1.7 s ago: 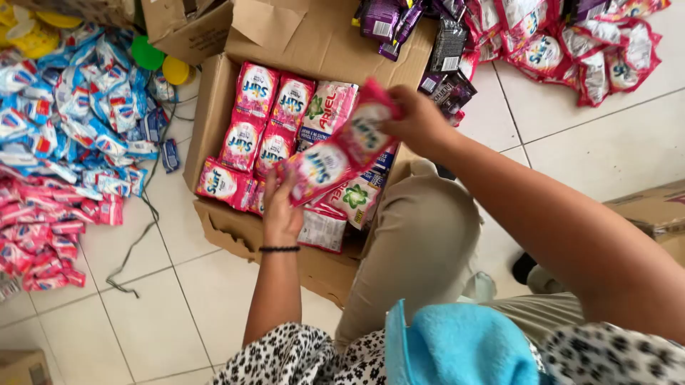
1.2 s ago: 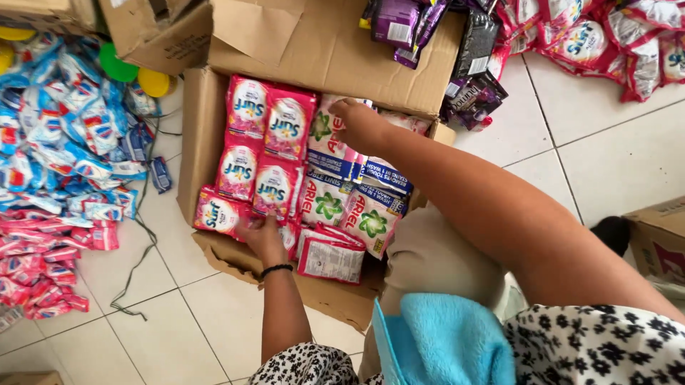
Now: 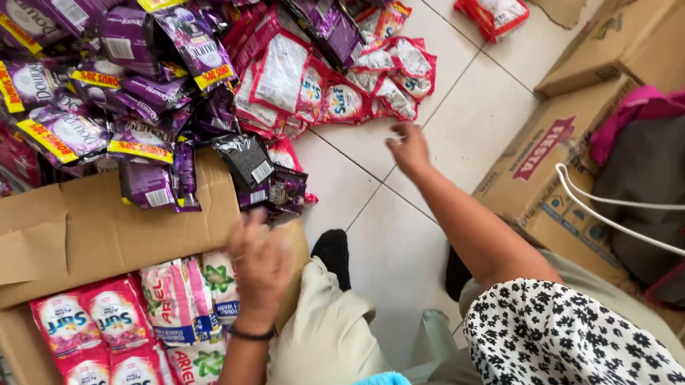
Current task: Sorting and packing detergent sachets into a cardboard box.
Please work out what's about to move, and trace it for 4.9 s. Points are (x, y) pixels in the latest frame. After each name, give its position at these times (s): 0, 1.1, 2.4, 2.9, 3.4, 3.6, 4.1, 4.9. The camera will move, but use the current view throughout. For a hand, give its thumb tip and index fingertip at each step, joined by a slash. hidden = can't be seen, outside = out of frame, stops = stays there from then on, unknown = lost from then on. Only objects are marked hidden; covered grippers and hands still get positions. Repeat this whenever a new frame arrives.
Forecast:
pink Surf sachet strip: (385, 88) (378, 163) (493, 192) (499, 192) (516, 211) (485, 175) (375, 180) (523, 199)
left hand: (283, 246)/(277, 227) (346, 212)/(339, 193) (465, 222)/(470, 193) (512, 246)/(526, 152) (591, 231)/(567, 196) (562, 205)/(537, 168) (302, 137)/(292, 91) (402, 138)/(401, 184)
right hand: (387, 141)/(395, 129) (361, 199)/(376, 200) (617, 199)/(598, 182) (594, 233)/(566, 213) (645, 225)/(624, 203) (679, 238)/outside (455, 260)/(436, 214) (605, 198)/(591, 183)

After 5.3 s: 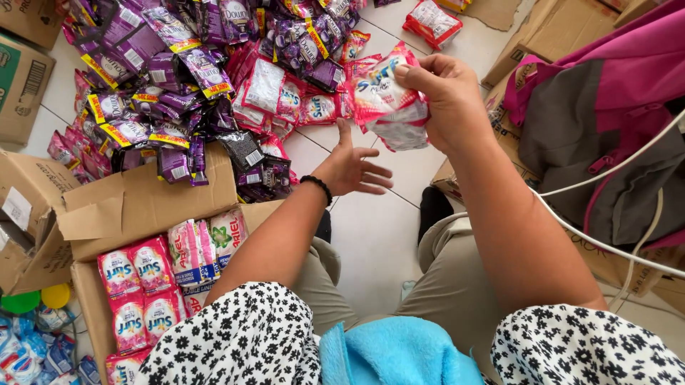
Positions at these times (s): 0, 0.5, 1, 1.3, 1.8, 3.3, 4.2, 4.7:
pink Surf sachet strip: (387, 96) (311, 113) (296, 114) (288, 118) (276, 137) (229, 203) (167, 296) (154, 290)
left hand: (347, 120)/(380, 161) (264, 75)/(297, 62) (269, 77)/(256, 61) (256, 81)/(236, 57) (211, 84)/(212, 63) (207, 204)/(181, 181) (186, 345)/(179, 350) (183, 278)/(160, 270)
right hand: (403, 68)/(406, 69) (349, 139)/(351, 132) (332, 147)/(350, 112) (327, 154)/(333, 147) (332, 166)/(329, 143) (265, 182)/(261, 167) (186, 266)/(160, 267) (194, 265)/(177, 262)

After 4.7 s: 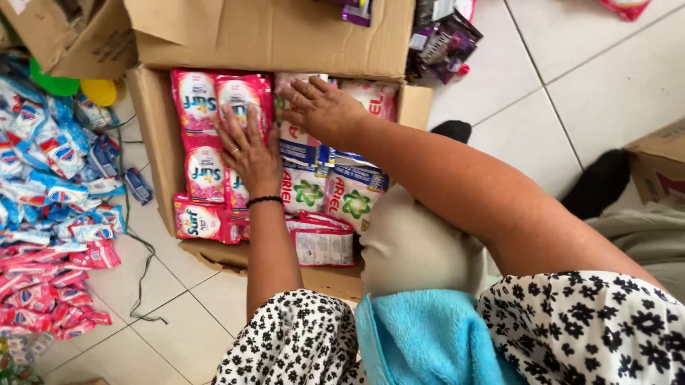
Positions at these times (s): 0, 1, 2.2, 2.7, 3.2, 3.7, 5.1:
pink Surf sachet strip: (244, 134) (291, 139) stops
left hand: (278, 128)/(251, 105) (382, 68)/(382, 22) outside outside outside (572, 14)/outside (553, 17)/outside
right hand: (307, 125)/(283, 108) (585, 108)/(583, 96) unknown

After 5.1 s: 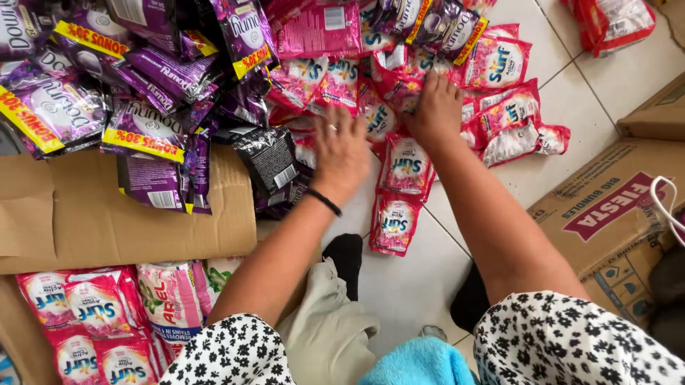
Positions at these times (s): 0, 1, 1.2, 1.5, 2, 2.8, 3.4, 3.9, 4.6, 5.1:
purple Downy sachet pair: (430, 24) (430, 24) (430, 24) (430, 24) (430, 24) (430, 24) (436, 67) (427, 160) hidden hidden
pink Surf sachet strip: (514, 126) (560, 158) stops
pink Surf sachet pair: (375, 115) (366, 120) (369, 128) (377, 138) (382, 134) (386, 170) (386, 205) stops
long pink Surf sachet strip: (487, 62) (487, 62) (487, 62) (487, 62) (487, 62) (477, 103) (475, 122) stops
bunch of blue and pink sachets: hidden hidden hidden hidden hidden hidden (381, 70) (381, 70) (381, 72) (364, 105)
left hand: (364, 145)/(366, 118) (379, 161)/(381, 155) (383, 178)/(383, 163) (357, 135)/(336, 115) (370, 126)/(344, 109) (391, 205)/(381, 198) (328, 101)/(326, 76) (320, 121)/(325, 85) (313, 119)/(320, 89) (314, 127)/(322, 109)
right hand: (400, 109)/(433, 74) (410, 137)/(429, 123) (404, 127)/(420, 100) (424, 162)/(422, 141) (426, 179)/(422, 156) (401, 151)/(430, 122) (435, 93)/(443, 20) (426, 148)/(439, 113) (383, 71)/(402, 18) (376, 138)/(391, 117)

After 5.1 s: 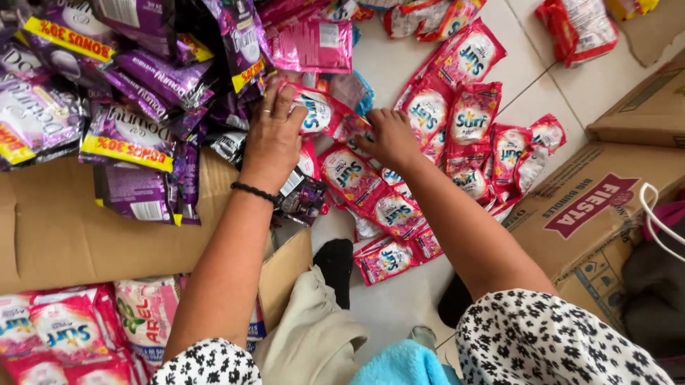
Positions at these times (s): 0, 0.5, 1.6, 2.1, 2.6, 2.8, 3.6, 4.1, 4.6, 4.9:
bunch of blue and pink sachets: (345, 107) (352, 106) (390, 162) (557, 70) (540, 34) (533, 18) stops
red and white sachet bundle: hidden (301, 96) (301, 96) (301, 96) (301, 96) (301, 96) (302, 110) (285, 110) (379, 151) (342, 168)
magenta sachet strip: (310, 46) (310, 46) (310, 46) (310, 46) (310, 46) (310, 46) (293, 58) (270, 60) (243, 63) (243, 63)
bunch of purple Downy sachets: (126, 98) (126, 98) (126, 98) (126, 98) (126, 98) (126, 98) (112, 109) (92, 116) (73, 122) (62, 126)
left hand: (296, 129)/(303, 111) (303, 142)/(309, 122) (355, 172)/(360, 145) (320, 150)/(320, 132) (304, 130)/(299, 93) (299, 126)/(302, 91) (280, 107)/(294, 66) unknown
right hand: (356, 140)/(370, 120) (356, 146)/(374, 136) (399, 190)/(395, 163) (571, 85)/(614, 34) unknown

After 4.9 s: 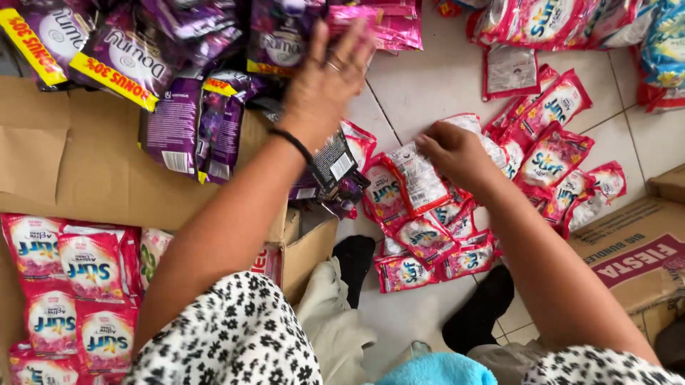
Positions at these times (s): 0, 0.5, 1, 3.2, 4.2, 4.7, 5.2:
red and white sachet bundle: (439, 166) (410, 165) (410, 165) (410, 165) (410, 165) hidden hidden
pink Surf sachet pair: (343, 65) (336, 71) (461, 168) hidden hidden hidden hidden
bunch of purple Downy sachets: (150, 48) (125, 42) (146, 49) hidden (118, 16) (128, 1) outside
black sachet: (330, 160) (258, 128) (267, 128) hidden (269, 82) stops
purple Downy sachet: hidden hidden hidden (383, 44) (496, 166) stops
pale yellow Surf sachet: hidden hidden hidden (331, 14) (331, 14) (333, 11) (405, 89)
left hand: (355, 103)/(368, 63) (218, 71)/(234, 26) (249, 73)/(262, 36) unknown
right hand: (422, 136)/(421, 137) (338, 59)/(342, 52) (481, 212)/(487, 188) (405, 46)/(406, 21) (459, 111)/(457, 94) (326, 34)/(359, 9) (409, 99)/(415, 93)

